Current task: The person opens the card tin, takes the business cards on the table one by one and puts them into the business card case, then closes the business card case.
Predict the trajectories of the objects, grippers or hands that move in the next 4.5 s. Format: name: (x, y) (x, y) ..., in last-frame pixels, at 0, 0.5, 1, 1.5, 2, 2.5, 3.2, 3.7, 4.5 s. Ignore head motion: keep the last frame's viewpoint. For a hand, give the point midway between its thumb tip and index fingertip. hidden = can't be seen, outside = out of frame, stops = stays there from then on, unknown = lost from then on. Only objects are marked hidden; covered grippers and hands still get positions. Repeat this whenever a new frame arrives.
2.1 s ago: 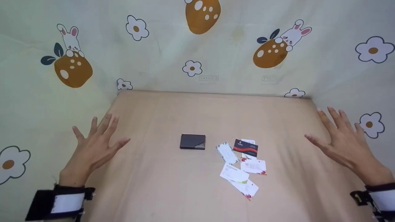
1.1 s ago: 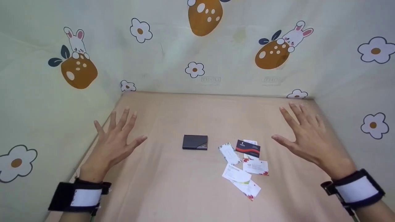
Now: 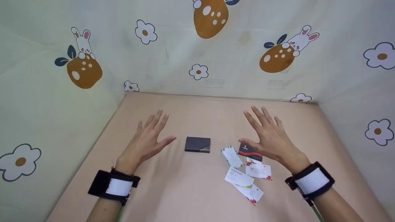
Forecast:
left hand: (168, 128) (178, 132) (185, 138) (191, 143) (194, 147) (194, 148) (194, 148) (191, 148) (188, 147)
right hand: (242, 128) (225, 132) (215, 137) (208, 140) (203, 144) (201, 146) (197, 147) stops

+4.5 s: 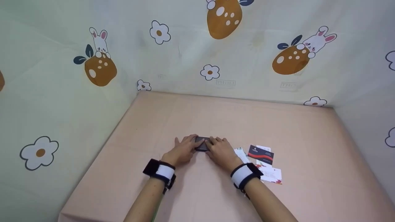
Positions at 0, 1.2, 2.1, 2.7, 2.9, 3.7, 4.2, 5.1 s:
left hand: (197, 147) (194, 142) (195, 140) (196, 136) (195, 136) (197, 137) stops
right hand: (204, 148) (205, 145) (205, 137) (209, 131) (209, 130) (211, 132) (212, 137) (218, 143)

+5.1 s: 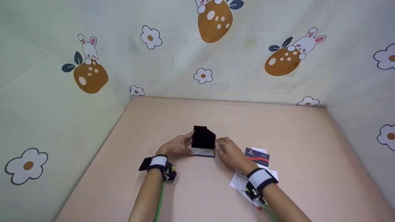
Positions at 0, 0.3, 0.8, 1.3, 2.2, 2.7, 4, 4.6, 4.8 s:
black business card with red stripe: (257, 157) (257, 157) (257, 157) (257, 157) (256, 155) (257, 155) (256, 154) (251, 152) (247, 151)
right hand: (213, 147) (213, 150) (213, 152) (222, 151) (256, 156) (259, 160) (259, 155) (254, 153) (252, 150)

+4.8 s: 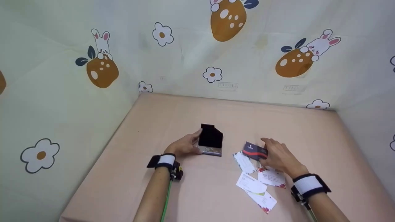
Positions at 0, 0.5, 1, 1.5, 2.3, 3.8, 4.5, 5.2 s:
black business card with red stripe: (255, 152) (244, 144) (234, 140) (221, 138) (212, 139) (207, 141) (207, 146) (206, 147)
right hand: (259, 152) (247, 144) (237, 139) (226, 138) (215, 137) (207, 145) (204, 151) (205, 152)

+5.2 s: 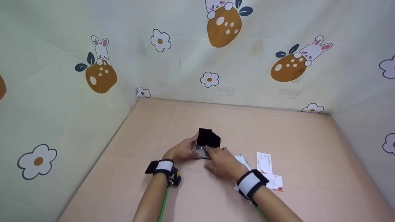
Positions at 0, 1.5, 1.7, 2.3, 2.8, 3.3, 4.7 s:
right hand: (203, 156) (214, 153) (217, 156) (224, 168) (233, 181) (249, 191) (254, 193)

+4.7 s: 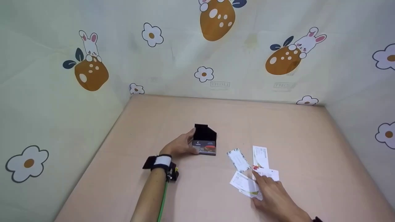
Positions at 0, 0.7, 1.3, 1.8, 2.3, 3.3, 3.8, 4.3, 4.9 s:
white business card with green curve: (245, 183) (245, 183) (242, 180) (238, 172) (233, 163) (223, 151) (216, 148) (211, 144) (206, 140)
right hand: (251, 187) (252, 183) (251, 180) (246, 173) (241, 166) (228, 152) (220, 149) (215, 144) (210, 140)

